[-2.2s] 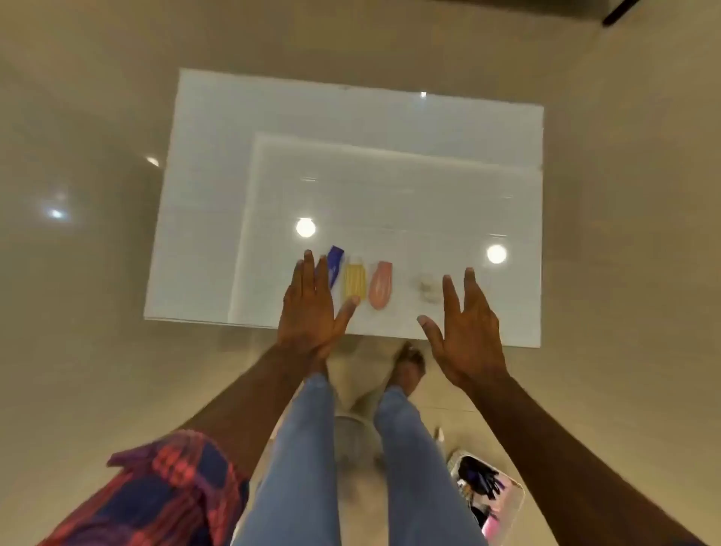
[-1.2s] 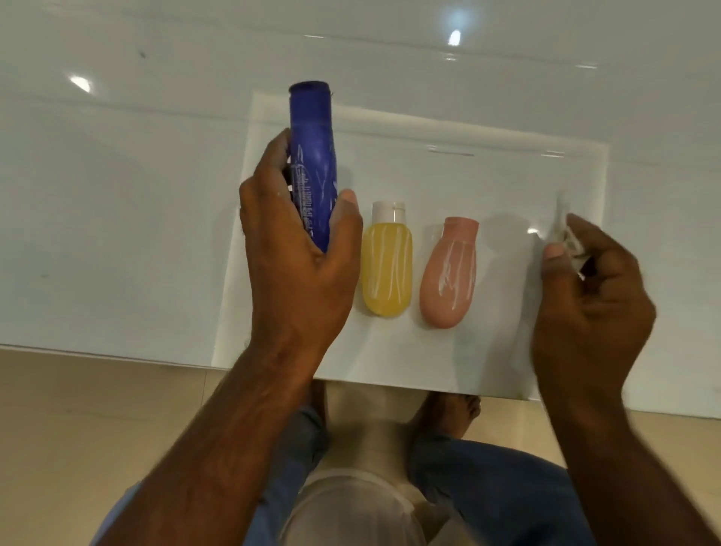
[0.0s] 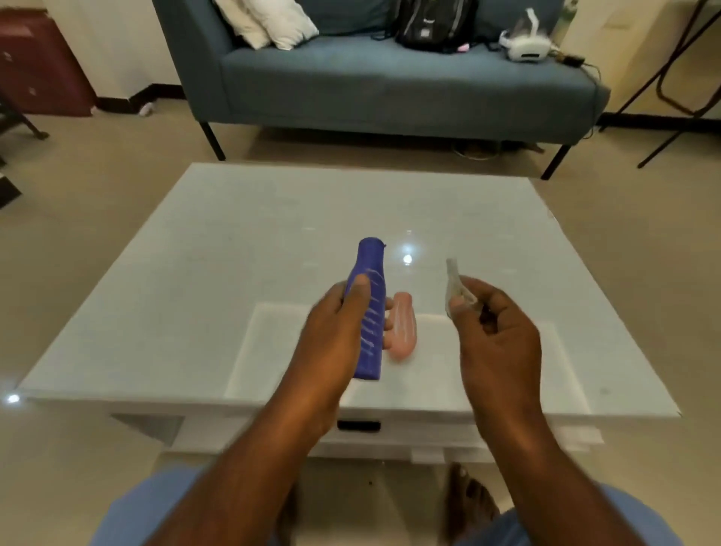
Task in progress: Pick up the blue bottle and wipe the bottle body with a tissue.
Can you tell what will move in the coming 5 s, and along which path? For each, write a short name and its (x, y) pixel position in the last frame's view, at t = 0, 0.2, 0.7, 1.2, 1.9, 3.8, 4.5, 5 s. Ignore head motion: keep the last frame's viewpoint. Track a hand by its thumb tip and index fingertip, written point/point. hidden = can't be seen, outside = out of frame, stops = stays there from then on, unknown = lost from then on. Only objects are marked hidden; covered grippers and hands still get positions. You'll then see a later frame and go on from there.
blue bottle: (370, 312) (367, 285) (374, 299) (343, 285) (364, 294) (385, 304) (371, 292) (378, 300)
white tissue: (457, 290) (426, 269) (427, 284) (406, 267) (391, 286) hidden (395, 266) (382, 275)
left hand: (365, 289)/(371, 292) (364, 266)/(368, 271) (368, 269)/(393, 299) (334, 271)/(365, 282) (352, 273)/(376, 288) (379, 274)/(401, 299) (359, 274)/(381, 281) (366, 283)/(385, 292)
right hand: (458, 294)/(461, 278) (426, 272)/(426, 255) (428, 289)/(430, 272) (410, 273)/(408, 254) (401, 274)/(396, 257) unknown

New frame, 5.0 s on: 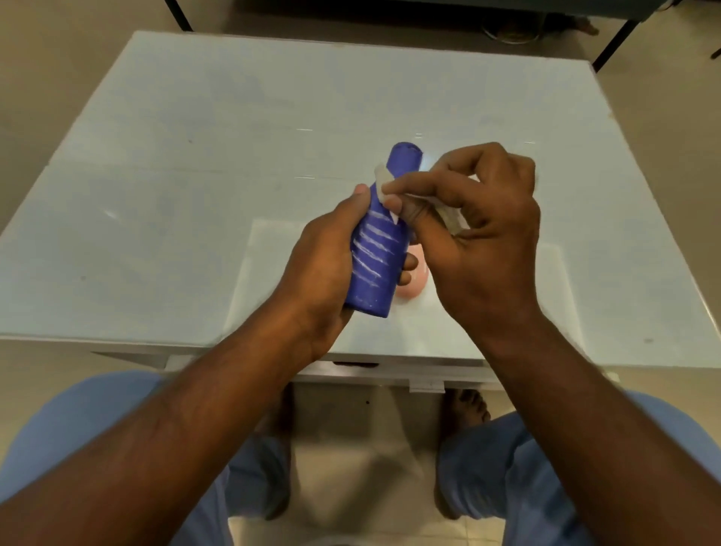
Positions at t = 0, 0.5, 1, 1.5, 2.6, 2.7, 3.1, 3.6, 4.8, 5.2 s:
blue bottle: (382, 232) (359, 214) (348, 212) (362, 218) (339, 209) (343, 209) (367, 235) (374, 239) (352, 217) (339, 208)
white tissue: (389, 191) (402, 206) (381, 191) (347, 216) (316, 278) (335, 241) (375, 203) (350, 239) (326, 268) (324, 262)
left hand: (365, 204)/(392, 216) (342, 185)/(372, 196) (333, 183)/(356, 194) (338, 191)/(363, 200) (322, 182)/(353, 192) (326, 182)/(357, 191) (355, 198)/(382, 209) (308, 172)/(400, 217) (338, 180)/(380, 205) (323, 182)/(370, 194)
right hand: (402, 195)/(405, 180) (414, 198)/(417, 188) (405, 192)/(410, 181) (370, 215)/(369, 203) (337, 268)/(331, 260) (355, 241)/(352, 232) (383, 200)/(387, 188) (367, 238)/(365, 221) (343, 267)/(339, 250) (348, 262)/(343, 243)

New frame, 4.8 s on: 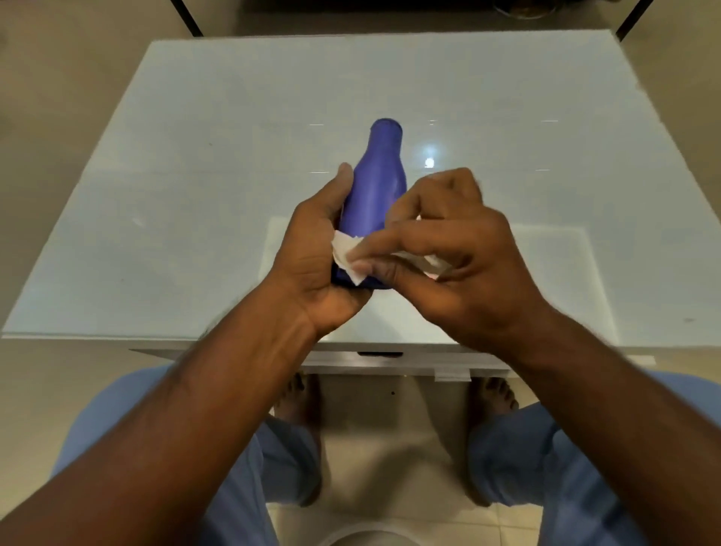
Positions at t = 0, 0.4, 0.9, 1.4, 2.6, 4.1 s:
blue bottle: (373, 205) (360, 197) (396, 217) (375, 217) (394, 226) (405, 239)
white tissue: (350, 256) (349, 249) (392, 179) (358, 230) (397, 157) (459, 158)
left hand: (359, 168)/(401, 191) (343, 171)/(390, 181) (382, 188)/(418, 210) (365, 168)/(413, 190) (382, 180)/(410, 199) (423, 188)/(431, 218)
right hand: (368, 254)/(362, 237) (372, 248)/(366, 229) (409, 186)/(411, 171) (372, 236)/(372, 216) (418, 183)/(414, 164) (484, 136)/(462, 151)

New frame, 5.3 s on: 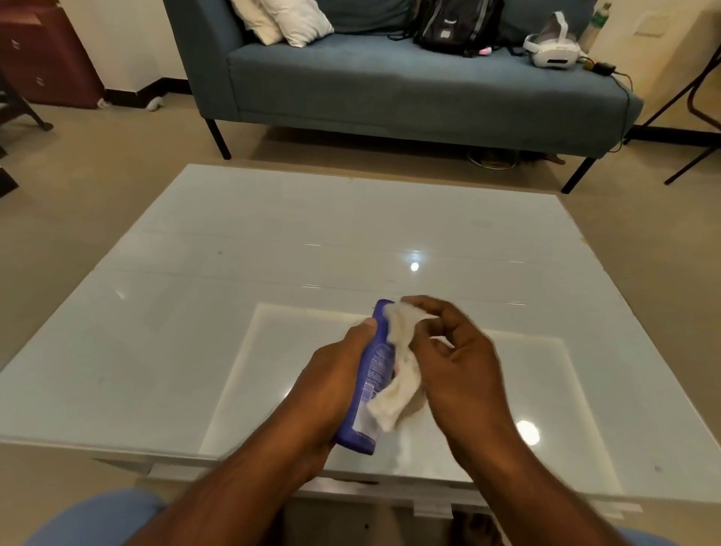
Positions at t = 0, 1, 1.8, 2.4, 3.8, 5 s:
blue bottle: (371, 378) (347, 361) (333, 360) (316, 326) (335, 394) (319, 355)
white tissue: (400, 362) (382, 344) (369, 405) (348, 386) (361, 373) (348, 366)
left hand: (374, 331)/(385, 351) (342, 307)/(369, 327) (328, 303)/(351, 319) (297, 294)/(312, 302) (337, 298)/(374, 328) (297, 287)/(344, 293)
right hand: (418, 321)/(409, 304) (387, 339)/(388, 324) (374, 377)/(365, 370) (360, 369)/(359, 355) (374, 363)/(365, 344) (359, 385)/(349, 340)

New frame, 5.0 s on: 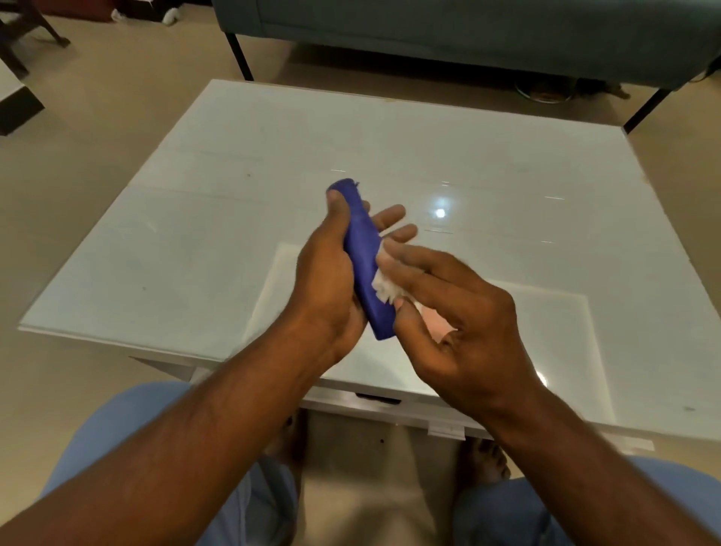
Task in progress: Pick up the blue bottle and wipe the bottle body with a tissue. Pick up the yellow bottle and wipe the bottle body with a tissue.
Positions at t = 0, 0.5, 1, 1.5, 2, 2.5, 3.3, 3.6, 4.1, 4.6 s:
blue bottle: (365, 260) (365, 278) (349, 256) (364, 252) (330, 246) (336, 309) (345, 271) stops
yellow bottle with white cap: (398, 294) (398, 294) (398, 294) (398, 294) (398, 294) (398, 294) (398, 294) (403, 299) (440, 269) (433, 269)
white tissue: (388, 281) (376, 280) (370, 297) (391, 284) (404, 293) (485, 246) (466, 250) (463, 257) (458, 255) (452, 254)
left hand: (337, 199)/(385, 209) (347, 211)/(389, 223) (323, 207)/(356, 203) (351, 202)/(364, 207) (353, 194)/(341, 189) (371, 272)/(336, 215) (408, 346)/(401, 228) (414, 341)/(404, 230) (460, 328)/(427, 197) (459, 326)/(432, 217)
right hand: (398, 301)/(389, 257) (380, 316)/(375, 261) (379, 320)/(373, 275) (395, 300)/(395, 256) (413, 286)/(405, 289) (503, 250)/(481, 249) (484, 253)/(463, 248) (481, 259)/(461, 254) (450, 253)/(430, 287) (447, 272)/(447, 237)

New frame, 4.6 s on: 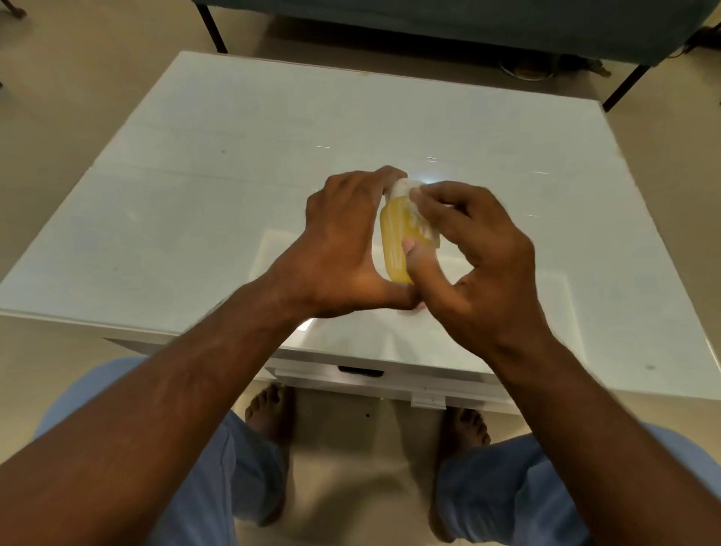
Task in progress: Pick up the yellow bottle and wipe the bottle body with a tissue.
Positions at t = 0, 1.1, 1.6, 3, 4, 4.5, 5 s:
yellow bottle with white cap: (403, 234) (412, 244) (414, 255) (420, 265) (428, 247) (410, 240) (422, 232)
white tissue: (424, 220) (427, 211) (428, 238) (430, 252) (477, 268) (453, 263) (463, 238)
left hand: (430, 290)/(405, 185) (434, 299)/(415, 189) (443, 313)/(409, 187) (442, 325)/(418, 201) (459, 296)/(420, 191) (444, 289)/(407, 185) (451, 292)/(416, 180)
right hand: (418, 237)/(418, 204) (427, 236)/(429, 201) (442, 250)/(439, 232) (449, 262)/(433, 254) (477, 254)/(468, 252) (462, 257)/(444, 252) (467, 230)/(453, 215)

